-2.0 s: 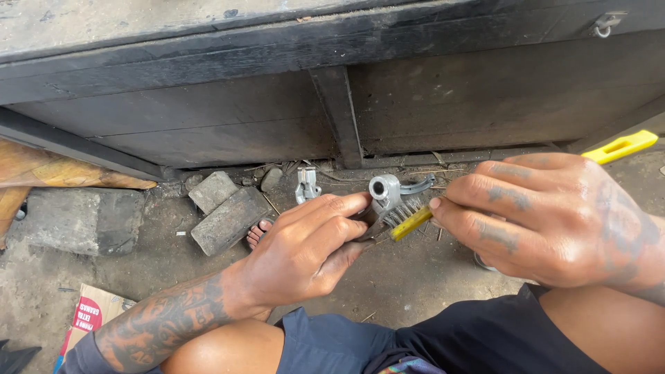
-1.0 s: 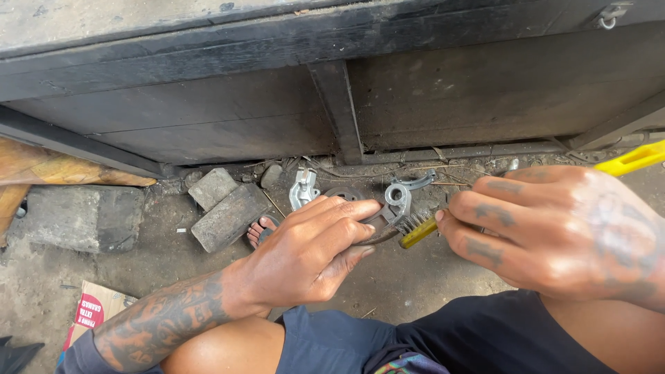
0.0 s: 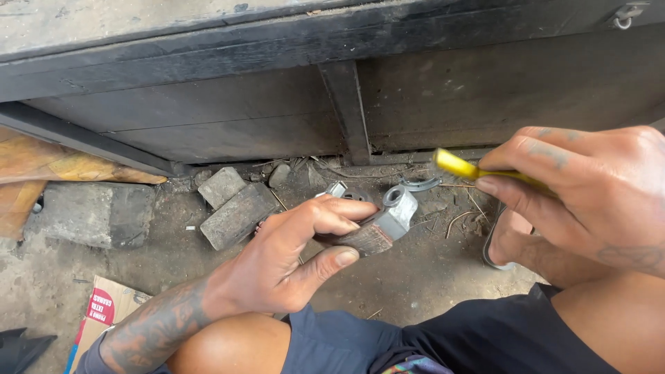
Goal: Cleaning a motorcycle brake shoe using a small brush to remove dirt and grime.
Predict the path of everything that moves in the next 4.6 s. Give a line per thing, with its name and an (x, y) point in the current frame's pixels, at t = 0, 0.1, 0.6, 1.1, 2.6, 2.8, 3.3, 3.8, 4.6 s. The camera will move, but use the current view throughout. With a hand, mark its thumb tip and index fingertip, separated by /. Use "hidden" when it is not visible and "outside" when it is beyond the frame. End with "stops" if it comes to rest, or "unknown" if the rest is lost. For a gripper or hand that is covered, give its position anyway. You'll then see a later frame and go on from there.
curved metal brake shoe: (374, 233) (368, 233) (357, 237) (357, 249) (353, 234) (353, 231) (351, 217) (350, 225) (349, 225)
yellow wire brush: (519, 181) (515, 180) (506, 186) (505, 201) (520, 215) (520, 217) (522, 187) (523, 207) (520, 203)
left hand: (352, 259)/(348, 233) (345, 259)/(345, 231) (340, 243)/(354, 233) (360, 274)/(374, 238) (366, 257)/(370, 221) (368, 255)/(373, 222) (359, 240)/(360, 203) (362, 246)/(366, 211) (361, 247)/(363, 212)
right hand: (496, 186)/(491, 172) (493, 180)/(487, 167) (481, 231)/(452, 197) (476, 234)/(420, 213) (448, 240)/(416, 216) (452, 241)/(414, 217) (486, 213)/(428, 190) (453, 243)/(413, 213) (447, 232)/(412, 215)

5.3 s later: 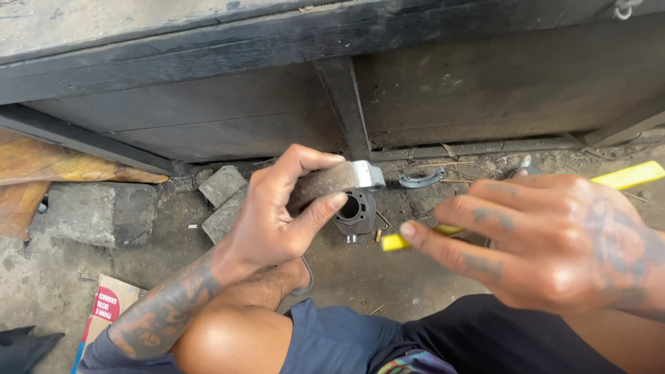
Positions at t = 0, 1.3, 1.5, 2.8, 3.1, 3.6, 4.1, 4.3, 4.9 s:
curved metal brake shoe: (330, 182) (347, 191) (356, 207) (352, 209) (362, 219) (348, 188) (369, 186) (369, 188) (362, 188)
yellow wire brush: (514, 209) (516, 204) (512, 179) (512, 175) (512, 185) (504, 191) (478, 188) (477, 192) (474, 194)
left hand: (339, 204)/(338, 168) (354, 213)/(352, 177) (363, 231)/(364, 194) (362, 229)/(358, 194) (371, 240)/(373, 202) (359, 211)/(341, 170) (370, 211)/(365, 170) (372, 214)/(363, 171) (368, 217)/(359, 173)
right hand: (466, 244)/(412, 226) (459, 231)/(420, 223) (481, 214)/(436, 185) (470, 215)/(432, 187) (448, 188)/(420, 193) (457, 230)/(416, 209) (459, 186)/(424, 148) (461, 196)/(421, 157) (476, 198)/(419, 164)

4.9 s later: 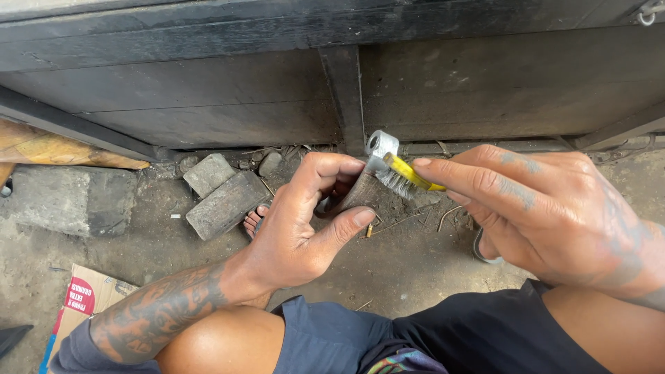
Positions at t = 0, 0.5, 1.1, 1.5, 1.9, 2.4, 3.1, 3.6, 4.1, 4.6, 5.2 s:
curved metal brake shoe: (362, 187) (361, 188) (362, 189) (354, 179) (311, 164) (347, 199) (350, 197) (319, 170) (327, 205) (348, 224) (352, 220)
yellow wire brush: (478, 197) (474, 188) (465, 177) (466, 173) (484, 169) (491, 191) (466, 189) (471, 185) (499, 172) (509, 150) (506, 171)
left hand: (367, 217)/(359, 171) (364, 216)/(360, 174) (365, 214)/(361, 183) (353, 205)/(354, 173) (314, 202)/(290, 161) (349, 227)/(336, 186) (359, 221)/(354, 182) (318, 206)/(301, 164) (332, 235)/(322, 188) (359, 247)/(368, 215) (365, 243)/(373, 208)
right hand: (478, 201)/(424, 165) (492, 245)/(420, 157) (464, 193)/(408, 151) (460, 183)/(405, 146) (503, 238)/(428, 152) (480, 198)/(423, 182) (439, 192)/(400, 174) (457, 196)/(405, 169) (466, 191)/(452, 151) (479, 218)/(419, 177) (445, 192)/(420, 183)

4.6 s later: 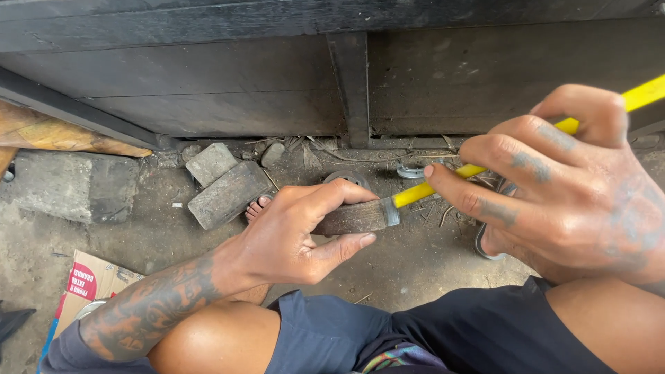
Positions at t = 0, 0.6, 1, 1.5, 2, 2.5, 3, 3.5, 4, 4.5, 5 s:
curved metal brake shoe: (353, 218) (357, 215) (355, 214) (354, 218) (354, 223) (348, 202) (357, 214) (372, 233) (326, 179) (272, 155) (304, 188)
yellow wire brush: (525, 145) (521, 167) (512, 189) (523, 196) (527, 195) (530, 208) (536, 204) (542, 183) (505, 195) (556, 199) (602, 223)
left hand: (364, 242)/(375, 210) (370, 238)/(380, 203) (370, 238)/(378, 199) (369, 242)/(376, 208) (371, 247)/(378, 212) (361, 223)/(362, 190) (367, 239)/(375, 199) (384, 256)/(384, 220) (333, 202)/(332, 165) (275, 173)/(273, 144) (296, 207)/(308, 182)
right hand: (489, 216)/(429, 172) (456, 188)/(429, 178) (459, 211)/(422, 183) (454, 218)/(426, 198) (446, 208)/(431, 199) (461, 228)/(434, 217) (454, 214)/(438, 206) (466, 200)/(439, 187) (464, 237)/(439, 216) (537, 212)/(526, 195) (545, 258)/(551, 227)

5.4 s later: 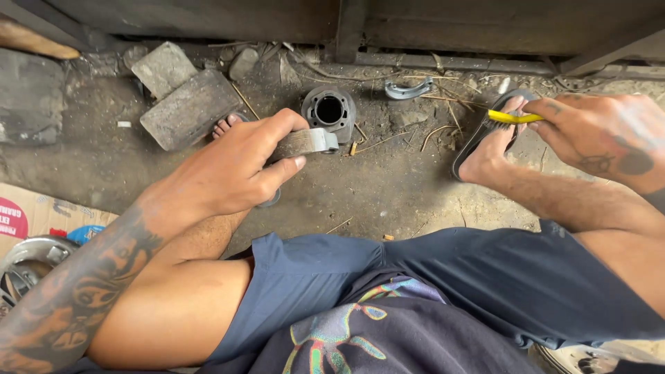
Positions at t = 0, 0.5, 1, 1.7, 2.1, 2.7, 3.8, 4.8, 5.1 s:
curved metal brake shoe: (301, 143) (318, 173) (366, 96) (365, 84) (318, 108) (339, 117) (348, 154) (357, 177) (361, 168)
yellow wire brush: (556, 117) (544, 79) (496, 65) (588, 24) (581, 24) (500, 84) (466, 104) (449, 114) (451, 104)
left hand: (293, 163)/(299, 135) (337, 144)/(345, 129) (358, 68)/(370, 45) (357, 93)/(351, 28) (297, 95)/(292, 31) (305, 103)/(322, 60) (336, 156)/(354, 131) (342, 183)/(362, 157) (357, 169)/(362, 151)
right hand: (547, 122)/(540, 107) (528, 90)/(516, 52) (486, 71)/(481, 55) (540, 33)/(545, 16) (529, 28)/(526, 24) (472, 105)/(464, 94) (427, 133)/(423, 132) (410, 147)/(406, 141) (411, 135)/(405, 128)

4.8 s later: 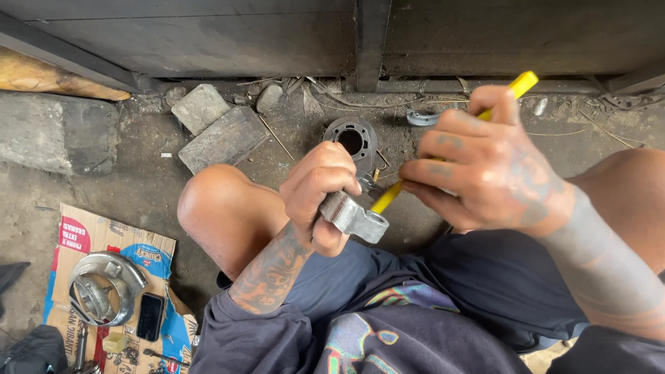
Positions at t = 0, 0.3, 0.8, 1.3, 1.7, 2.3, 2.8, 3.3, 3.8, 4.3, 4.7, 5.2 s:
curved metal brake shoe: (351, 215) (357, 204) (348, 192) (344, 190) (340, 183) (346, 177) (349, 178) (353, 176) (351, 170) (353, 170) (346, 169) (345, 177)
yellow wire brush: (449, 145) (451, 135) (461, 126) (463, 127) (438, 149) (435, 152) (441, 153) (445, 155) (442, 155) (443, 153) (444, 162) (483, 151)
left hand: (334, 224)/(359, 191) (351, 207)/(359, 185) (345, 194)/(352, 176) (331, 185)/(347, 174) (329, 181)/(346, 166) (333, 167)/(353, 155) (331, 164)/(357, 156) (342, 170)/(362, 156) (335, 166)/(357, 152) (338, 169)/(362, 154) (329, 163)/(355, 148) (318, 165)/(338, 153)
right hand: (410, 177)/(406, 172) (412, 165)/(405, 159) (418, 155)/(416, 152) (421, 153)/(419, 154) (403, 185)/(400, 176) (402, 189)/(398, 177) (411, 191)/(404, 180) (417, 189)/(410, 179) (415, 193)/(407, 179) (413, 186)/(409, 177) (415, 200)/(407, 184) (441, 181)/(441, 167)

